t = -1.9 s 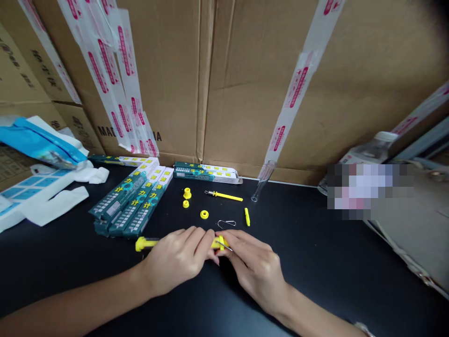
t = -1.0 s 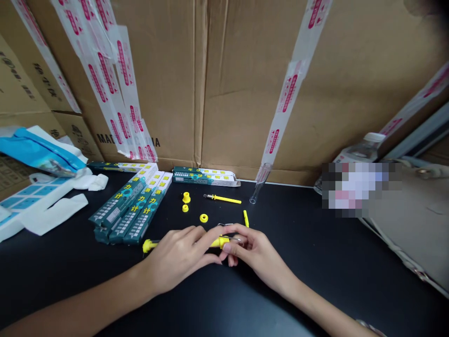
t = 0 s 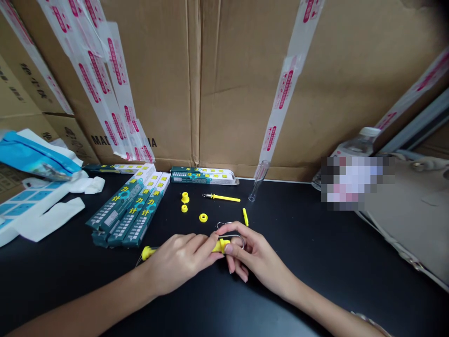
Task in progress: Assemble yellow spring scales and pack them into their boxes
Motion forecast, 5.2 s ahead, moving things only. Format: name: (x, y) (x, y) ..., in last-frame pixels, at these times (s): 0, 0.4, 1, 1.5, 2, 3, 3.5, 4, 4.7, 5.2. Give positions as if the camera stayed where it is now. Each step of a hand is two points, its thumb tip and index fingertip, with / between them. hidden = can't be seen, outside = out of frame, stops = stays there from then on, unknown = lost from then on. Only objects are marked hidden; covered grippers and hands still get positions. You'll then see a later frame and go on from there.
yellow spring scale: (188, 249) (190, 247) (234, 213) (237, 207) (237, 208) (239, 211) (299, 177) (335, 173) (322, 179) (313, 182)
bunch of green and white boxes: (130, 207) (130, 207) (130, 207) (130, 207) (114, 208) (89, 201) (98, 199) (129, 201) (124, 204) (134, 207)
left hand: (218, 255)/(219, 240) (221, 253)/(219, 240) (206, 227)/(192, 232) (171, 198)/(147, 169) (128, 181)/(121, 170) (104, 188)/(92, 180) (123, 188)/(106, 172) (149, 188)/(131, 172) (158, 204)/(156, 186) (152, 193)/(144, 175)
right hand: (223, 243)/(216, 237) (220, 250)/(221, 241) (263, 205)/(260, 196) (273, 199)/(268, 194) (273, 200)/(269, 192) (273, 205)/(269, 193) (328, 183)/(322, 170) (352, 179)/(345, 165) (340, 184)/(336, 170) (333, 188)/(328, 172)

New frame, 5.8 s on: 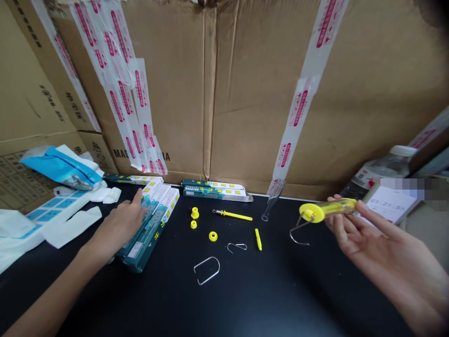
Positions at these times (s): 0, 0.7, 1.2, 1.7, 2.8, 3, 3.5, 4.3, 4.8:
yellow spring scale: (330, 210) (312, 211) (326, 199) (326, 200) (313, 204) (304, 206) (290, 213) stops
green and white scale box: (214, 188) (214, 188) (218, 187) (199, 151) (195, 221) (200, 264) (202, 269) stops
left hand: (145, 205)/(140, 190) (185, 186)/(196, 188) (217, 196)/(219, 187) (198, 149)/(209, 152) (199, 230)/(202, 202) (202, 274)/(216, 237) (201, 286)/(218, 249) (199, 283)/(215, 243) (199, 281)/(214, 242)
right hand: (353, 214)/(338, 196) (339, 212)/(332, 198) (360, 207)/(356, 197) (361, 208)/(359, 198) (351, 203)/(353, 195) (345, 203)/(343, 199) (331, 208)/(326, 202) (339, 206)/(333, 200) (338, 206)/(332, 198)

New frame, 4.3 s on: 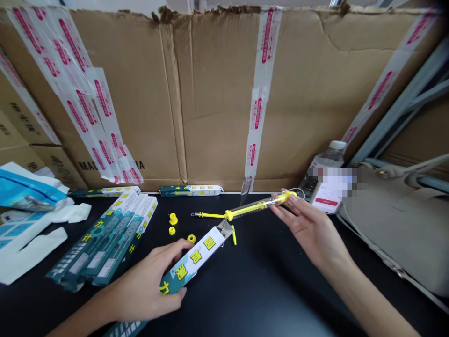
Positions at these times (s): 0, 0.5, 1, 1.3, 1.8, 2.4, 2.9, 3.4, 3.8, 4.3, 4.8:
yellow spring scale: (260, 205) (257, 206) (255, 210) (254, 213) (255, 218) (258, 219) (259, 220) (264, 221) (238, 234) (236, 231) (237, 230)
green and white scale box: (177, 277) (177, 277) (177, 277) (175, 277) (176, 279) (177, 280) (178, 280) (178, 281) (178, 287) (178, 281) (178, 283)
left hand: (176, 290)/(192, 247) (177, 288)/(192, 245) (177, 289)/(192, 247) (176, 287)/(191, 246) (176, 288)/(193, 248) (176, 288)/(197, 251) (177, 286)/(197, 251) (176, 292)/(199, 254) (178, 296)/(202, 257) (180, 291)/(196, 250) (182, 296)/(198, 253)
right hand: (290, 196)/(286, 192) (290, 197)/(285, 190) (287, 198)/(281, 192) (287, 198)/(281, 192) (284, 200)/(278, 196) (287, 199)/(281, 196) (286, 200)/(282, 196) (294, 201)/(290, 195) (264, 213)/(262, 196) (261, 220)/(247, 210) (243, 228)/(241, 212)

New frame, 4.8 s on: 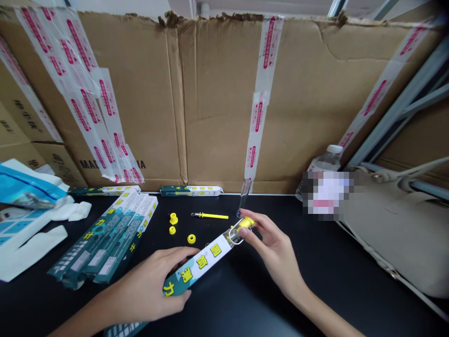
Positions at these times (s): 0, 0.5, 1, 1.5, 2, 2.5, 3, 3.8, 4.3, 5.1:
yellow spring scale: (238, 230) (239, 232) (235, 233) (237, 241) hidden hidden hidden hidden hidden hidden
green and white scale box: (180, 281) (180, 282) (182, 274) (181, 275) (191, 263) (192, 241) (190, 242) (189, 240) (190, 241) (190, 246)
left hand: (183, 294)/(199, 253) (183, 297)/(200, 255) (188, 286)/(199, 248) (190, 289)/(199, 267) (183, 240)/(197, 233) (157, 209)/(176, 231) (158, 219)/(166, 233) (159, 221)/(169, 234) (158, 222)/(169, 238) (152, 229)/(169, 245)
right hand: (243, 228)/(241, 213) (242, 232)/(245, 216) (240, 235)/(232, 225) (237, 242)/(238, 242) (234, 238)/(231, 226) (237, 237)/(238, 217) (237, 238)/(239, 223) (248, 226)/(238, 216) (250, 223)/(240, 213) (248, 225)/(239, 217)

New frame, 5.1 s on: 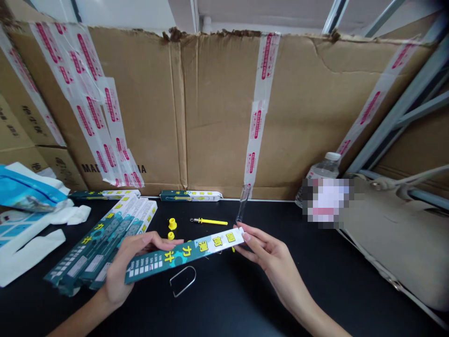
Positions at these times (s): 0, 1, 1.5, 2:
green and white scale box: (188, 252) (188, 276) (165, 321) (117, 223)
left hand: (151, 234)/(167, 251) (171, 272)/(182, 249) outside/(157, 313) (109, 242)/(112, 223)
right hand: (247, 232)/(237, 223) (233, 256)/(239, 229) (217, 275)/(228, 240) (235, 289)/(231, 264)

